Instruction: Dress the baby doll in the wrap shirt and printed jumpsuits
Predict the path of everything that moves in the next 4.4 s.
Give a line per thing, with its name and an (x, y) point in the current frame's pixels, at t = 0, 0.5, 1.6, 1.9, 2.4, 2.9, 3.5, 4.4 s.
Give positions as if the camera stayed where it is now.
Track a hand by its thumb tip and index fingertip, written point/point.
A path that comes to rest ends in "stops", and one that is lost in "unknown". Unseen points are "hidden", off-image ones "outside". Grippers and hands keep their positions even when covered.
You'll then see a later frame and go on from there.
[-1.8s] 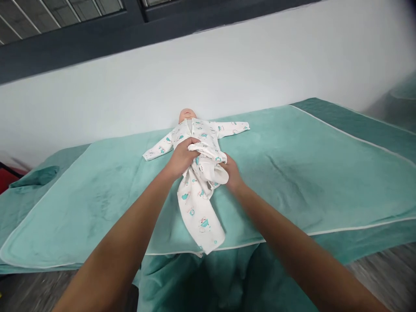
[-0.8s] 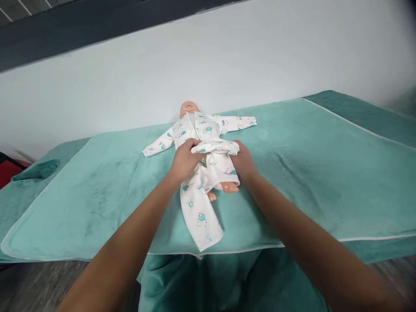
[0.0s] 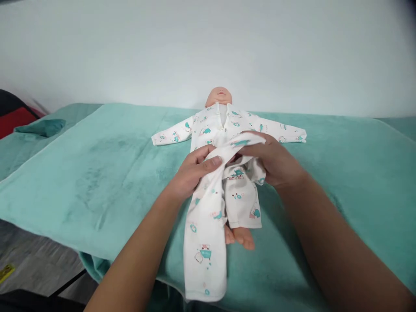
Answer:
white printed baby pants: (218, 192) (224, 190) (234, 193) (234, 195) (246, 242) (224, 245) stops
right hand: (231, 152)/(232, 156) (232, 162)/(215, 150) (230, 171)/(216, 159) (225, 173)/(212, 160) (232, 206)/(227, 210) (221, 214)/(229, 211) (219, 213)/(231, 208) (225, 235)/(218, 211)

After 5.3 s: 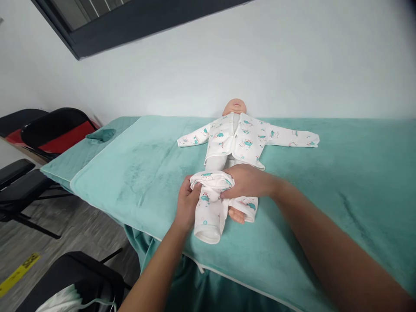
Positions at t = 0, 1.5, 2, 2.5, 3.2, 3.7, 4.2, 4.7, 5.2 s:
white printed baby pants: (220, 198) (220, 188) (218, 186) (220, 177) (224, 182) (223, 180) (224, 181) (225, 184) (218, 176)
white printed wrap shirt: (235, 137) (235, 137) (235, 137) (235, 137) (235, 131) (237, 132) (234, 129) stops
left hand: (205, 181)/(203, 180) (206, 177)/(203, 173) (209, 182)/(206, 173) (201, 171)/(203, 153) (222, 149)/(221, 147) (202, 158)/(203, 159) (208, 175)/(209, 176) (206, 181)/(204, 183) (207, 141)/(203, 143)
right hand: (220, 196)/(225, 191) (226, 175)/(229, 179) (225, 171)/(225, 166) (224, 167)/(226, 163) (256, 144)/(259, 150) (261, 152)/(266, 160) (248, 174)/(247, 175) (252, 163)/(252, 164) (246, 163)/(246, 163)

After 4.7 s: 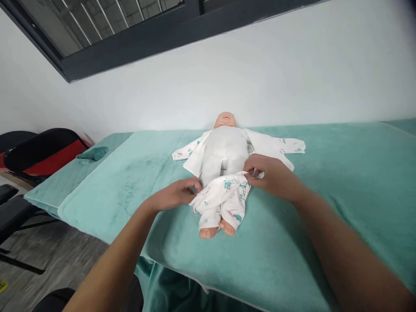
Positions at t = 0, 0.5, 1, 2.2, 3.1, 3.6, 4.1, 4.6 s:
white printed baby pants: (222, 199) (215, 190) (214, 192) (223, 188) (220, 184) (219, 183) (218, 185) (221, 182)
left hand: (203, 199)/(201, 201) (202, 155)/(198, 157) (202, 161)/(199, 165) (201, 149)/(204, 146) (197, 143)/(206, 155) (197, 142)/(203, 156) (204, 152)/(206, 155) (201, 143)/(204, 144)
right hand: (246, 176)/(247, 177) (241, 175)/(241, 175) (236, 176)/(235, 179) (243, 160)/(246, 168) (230, 173)/(224, 166) (232, 178)/(227, 174) (240, 164)/(243, 163) (240, 141)/(247, 146)

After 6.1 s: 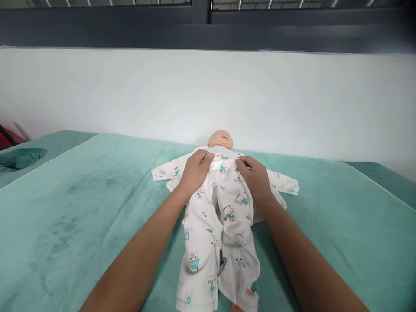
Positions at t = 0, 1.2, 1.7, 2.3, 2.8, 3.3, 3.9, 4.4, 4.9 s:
left hand: (210, 154)/(207, 165) (204, 172)/(205, 176) (210, 170)/(214, 174) (200, 167)/(202, 170) (199, 173)/(201, 173) (198, 177)/(202, 171) (200, 171)/(202, 166) (204, 160)/(203, 163) (202, 152)/(200, 157)
right hand: (237, 162)/(234, 165) (236, 177)/(237, 183) (236, 178)/(235, 184) (235, 186)/(230, 182) (242, 184)/(234, 183) (241, 180)/(239, 181) (242, 173)/(241, 171) (238, 166)/(240, 167) (232, 155)/(235, 158)

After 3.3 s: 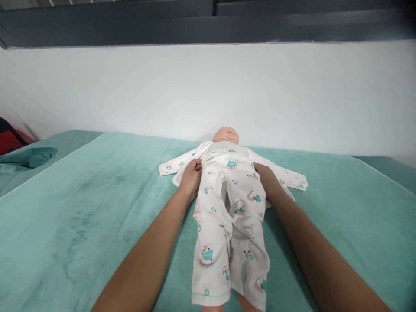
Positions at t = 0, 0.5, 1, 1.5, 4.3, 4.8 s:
white printed baby pants: (230, 217) (229, 215) (230, 216) (231, 214) (244, 214) (246, 216)
left hand: (206, 172)/(209, 167) (208, 167)/(209, 162) (211, 156)/(210, 159) (209, 148)/(207, 153) (219, 176)/(220, 168) (216, 171)/(217, 169)
right hand: (248, 175)/(246, 176) (250, 168)/(248, 166) (245, 161)/(247, 162) (238, 150)/(242, 153) unknown

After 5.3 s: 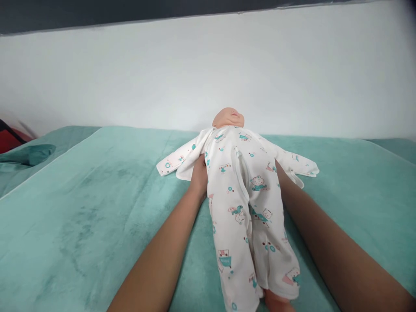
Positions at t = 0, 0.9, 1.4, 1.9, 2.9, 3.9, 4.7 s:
white printed baby pants: (247, 201) (243, 204) (244, 203) (245, 203) (246, 236) stops
white printed wrap shirt: (197, 149) (197, 149) (197, 149) (197, 149) (232, 159) (228, 169) (234, 172)
baby doll: (239, 161) (237, 170) (237, 170) (237, 170) (238, 188) stops
left hand: (221, 159)/(220, 154) (218, 182)/(217, 181) unknown
right hand: (249, 161)/(250, 165) (273, 183)/(267, 185) unknown

